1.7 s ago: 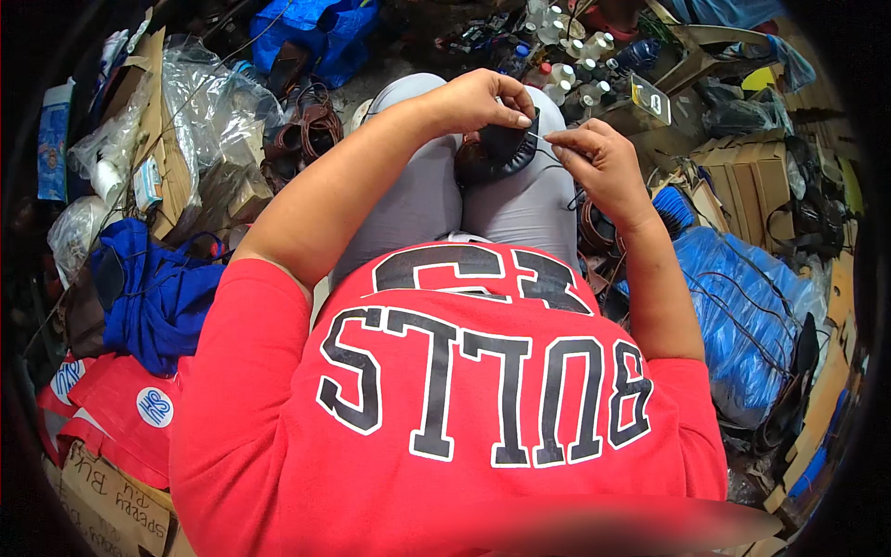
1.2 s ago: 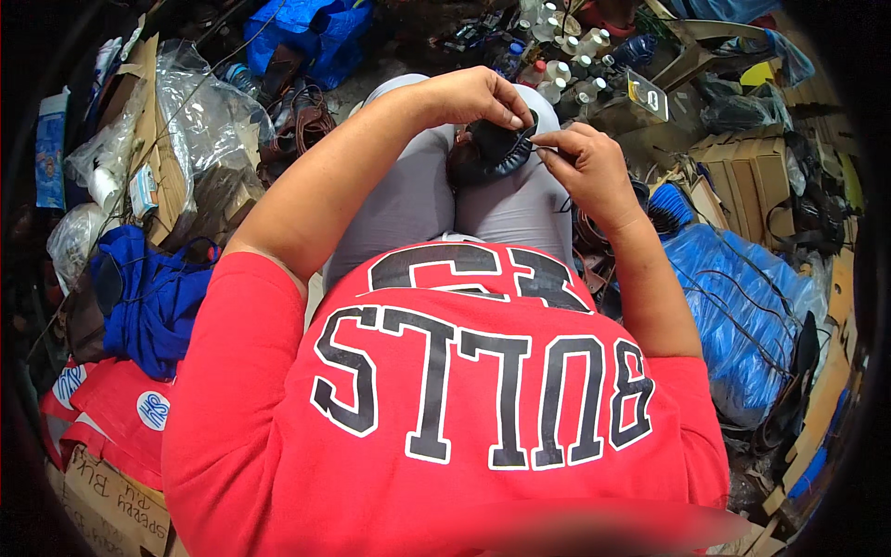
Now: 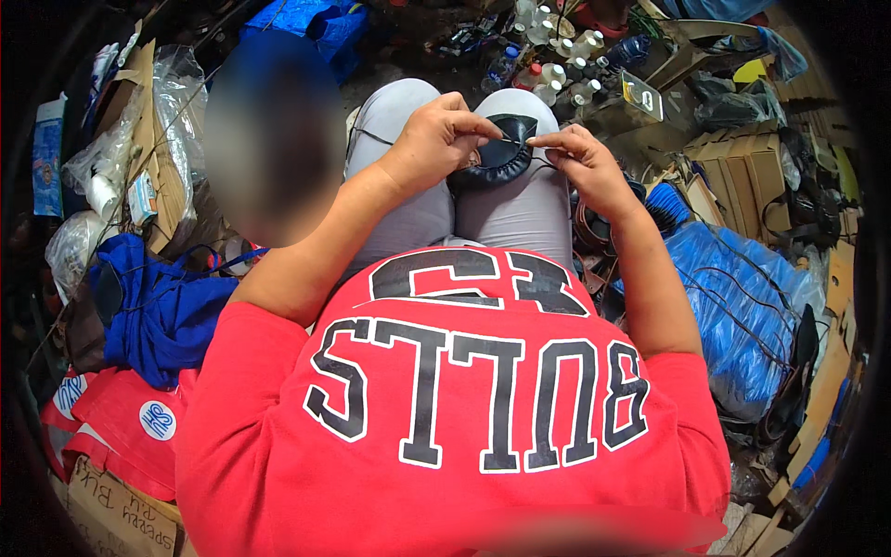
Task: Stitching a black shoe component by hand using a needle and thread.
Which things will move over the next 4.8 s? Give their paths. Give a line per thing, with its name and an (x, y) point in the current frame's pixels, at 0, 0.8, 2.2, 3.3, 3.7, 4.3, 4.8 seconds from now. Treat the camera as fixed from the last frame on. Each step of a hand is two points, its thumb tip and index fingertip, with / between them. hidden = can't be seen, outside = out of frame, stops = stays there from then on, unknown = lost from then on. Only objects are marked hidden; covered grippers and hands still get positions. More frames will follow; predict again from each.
black thread: (373, 135) (377, 136) (548, 170) (554, 188) (536, 142) (525, 141) (543, 151)
sewing needle: (507, 139) (515, 143) (548, 142) hidden hidden hidden hidden
left hand: (478, 143)/(497, 135) (489, 142)/(507, 137) (482, 137)/(488, 139) (470, 112)/(480, 130) (105, 184)/(103, 178) (382, 131)/(374, 144) (477, 125)/(489, 101)
right hand: (549, 157)/(533, 142) (556, 156)/(532, 142) (579, 163)/(578, 162) (562, 78)/(533, 87) (772, 193)/(773, 188) (591, 140)/(593, 156) (562, 136)/(553, 124)

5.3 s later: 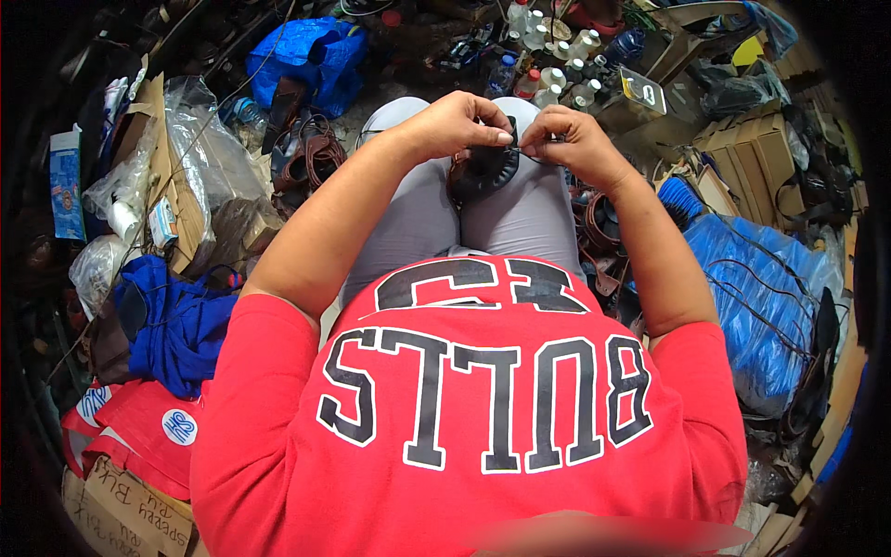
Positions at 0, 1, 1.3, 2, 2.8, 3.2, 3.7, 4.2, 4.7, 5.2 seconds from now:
black thread: (536, 160) (525, 154) (521, 134) (532, 152) (543, 163) (533, 185) stops
left hand: (508, 142)/(506, 140) (459, 165)/(455, 151) (451, 81)/(461, 103) (447, 176)/(458, 152) (467, 195)/(478, 175) (474, 202)/(473, 182) (461, 155)/(458, 141) (519, 151)/(512, 141) (505, 149)/(514, 146) (508, 153)/(519, 148)
right hand: (533, 154)/(528, 146) (543, 150)/(537, 147) (586, 90)/(562, 95) (564, 128)/(552, 93) (633, 190)/(631, 176) (508, 155)/(527, 159) (519, 152)/(530, 158) (551, 176)/(567, 194) (547, 171)/(538, 161) (542, 170)/(535, 161)

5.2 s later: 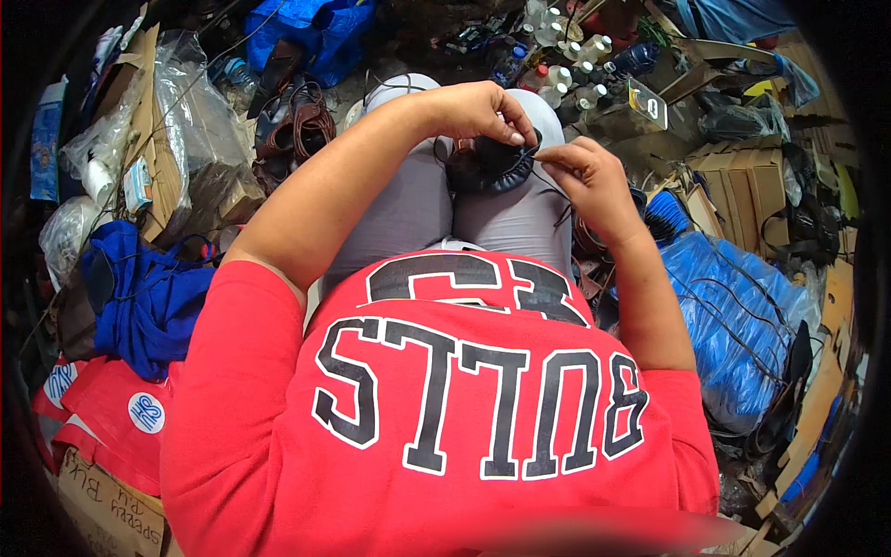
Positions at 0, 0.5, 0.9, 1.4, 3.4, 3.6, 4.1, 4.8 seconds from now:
black thread: (554, 188) (554, 188) (412, 106) (367, 146) (557, 185) (567, 182) (559, 175) (554, 174)
sewing needle: hidden hidden hidden (509, 143) (543, 145) (551, 145) hidden hidden
left hand: (517, 147)/(528, 143) (492, 139)/(504, 123) (310, 81)/(322, 67) (474, 143)/(494, 134) (483, 138)/(487, 139) (491, 137)/(496, 134) (423, 136)/(431, 132) (256, 132)/(264, 123)
right hand: (551, 170)/(545, 160) (536, 165)/(536, 153) (540, 184)/(530, 162) (547, 171)/(532, 154) (563, 181)/(563, 179) (586, 117)/(589, 117) (569, 154)/(565, 155) (642, 182)/(633, 166)

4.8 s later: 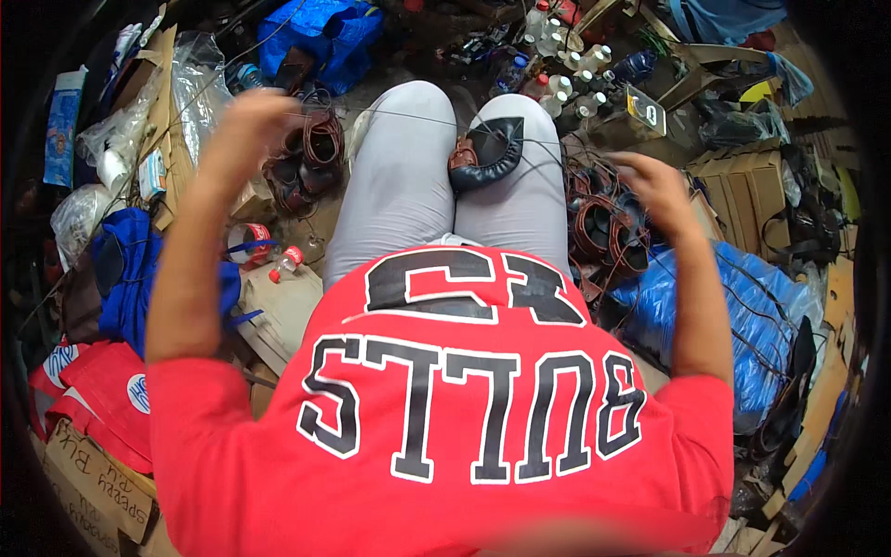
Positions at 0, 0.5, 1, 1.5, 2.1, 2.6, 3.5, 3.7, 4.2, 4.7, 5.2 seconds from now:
black thread: (540, 155) (539, 149) (538, 152) (543, 156) (546, 178) (544, 170) (539, 153) (534, 138) (543, 147) (534, 127) (393, 113)
left hand: (270, 128)/(278, 120) (367, 136)/(392, 113) (347, 107)/(351, 100) (509, 142)/(507, 131) (511, 146)/(518, 144) (504, 144)/(517, 136) (428, 39)/(459, 68) (431, 38)/(458, 69) (426, 36)/(430, 79) (427, 36)/(422, 81) (374, 41)/(372, 73)
right hand: (638, 181)/(629, 166) (619, 189)/(616, 154) (610, 165)/(601, 160) (545, 142)/(540, 133) (536, 165)/(532, 155) (529, 153)/(519, 149) (586, 136)/(581, 139) (539, 158)/(539, 151) (601, 115)/(574, 120) (588, 101)/(579, 104) (625, 156)/(614, 163)

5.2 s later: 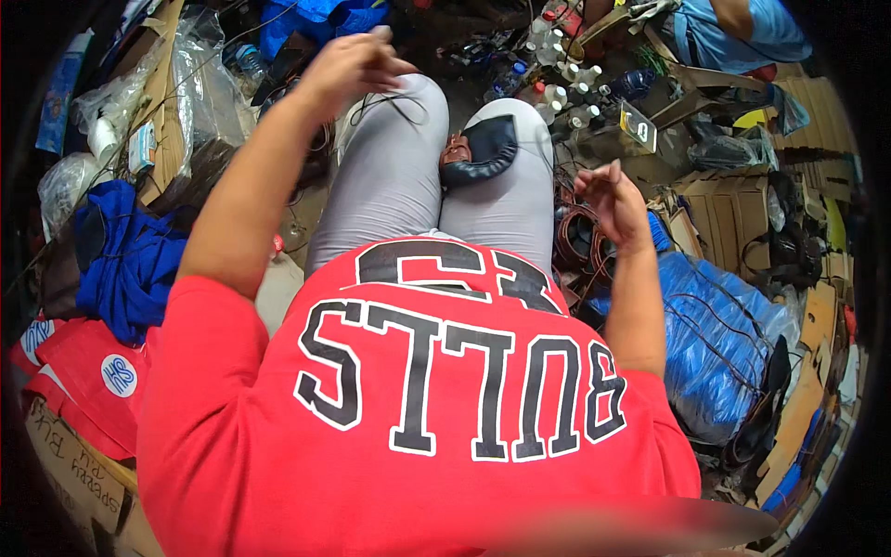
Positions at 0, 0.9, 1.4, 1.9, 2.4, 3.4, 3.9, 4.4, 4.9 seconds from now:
black thread: (397, 104) (486, 150) (529, 175) (529, 175) (529, 175) (463, 134) (385, 109) stops
stitching awl: hidden hidden (524, 174) (524, 156) (524, 163) (519, 158) (521, 172) hidden hidden
left hand: (384, 31)/(377, 64) (467, 173)/(476, 156) (516, 153)/(512, 144) (503, 145)/(515, 144) (506, 146)/(518, 146) (461, 129)/(488, 124) (470, 160)/(484, 151) (467, 147)/(491, 141) (472, 147)/(490, 142)
right hand: (615, 169)/(604, 175) (511, 137)/(517, 153) (536, 178)/(550, 195) (545, 176)/(535, 162) (534, 174)/(527, 160) (528, 175)/(521, 158) (527, 186)/(517, 160) (538, 170)/(521, 157) (536, 175)/(521, 159)

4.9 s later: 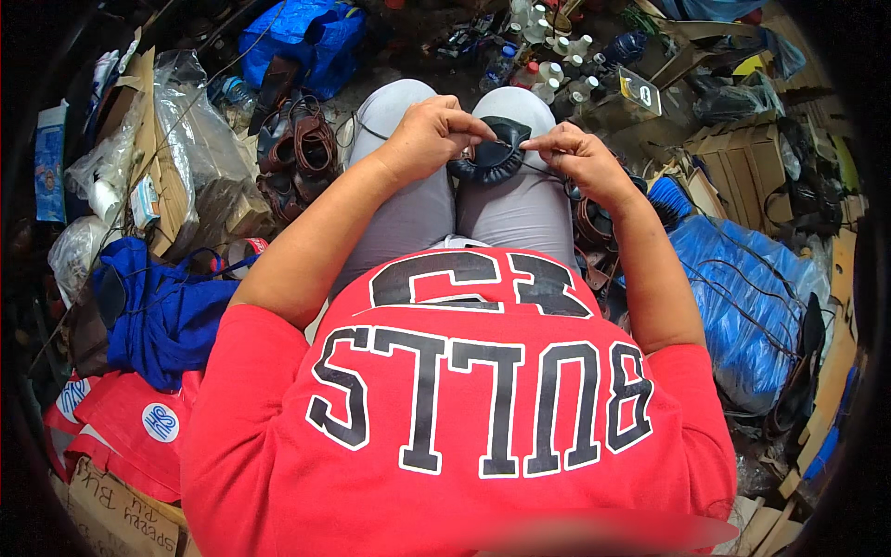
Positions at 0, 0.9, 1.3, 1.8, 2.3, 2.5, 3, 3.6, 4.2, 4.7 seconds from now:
black leather shoe upper: (494, 150) (496, 158) (490, 150) (498, 153) (487, 149) (480, 150) (480, 150) (480, 150) (480, 150) (452, 148)
black thread: (370, 130) (384, 132) (543, 168) (552, 151) (516, 148) (549, 145) (530, 168) (555, 172) (546, 173) (494, 133)
sewing needle: (501, 142) (524, 146) (526, 143) (552, 129) hidden hidden hidden hidden hidden hidden
left hand: (473, 144)/(491, 136) (499, 148)/(500, 142) (468, 140)/(464, 136) (489, 142)/(495, 137) (459, 144)/(460, 138) (351, 122)/(351, 121) (410, 147)/(411, 157) (211, 123)/(222, 92) (292, 152)/(296, 165) (471, 126)/(473, 113)
right hand: (544, 162)/(526, 148) (523, 156)/(519, 144) (541, 147)/(547, 152) (586, 128)/(587, 124) (537, 150)/(529, 151) (593, 152)/(591, 152) (552, 156)/(540, 160) (700, 173)/(699, 147) (583, 155)/(583, 166) (513, 123)/(507, 115)

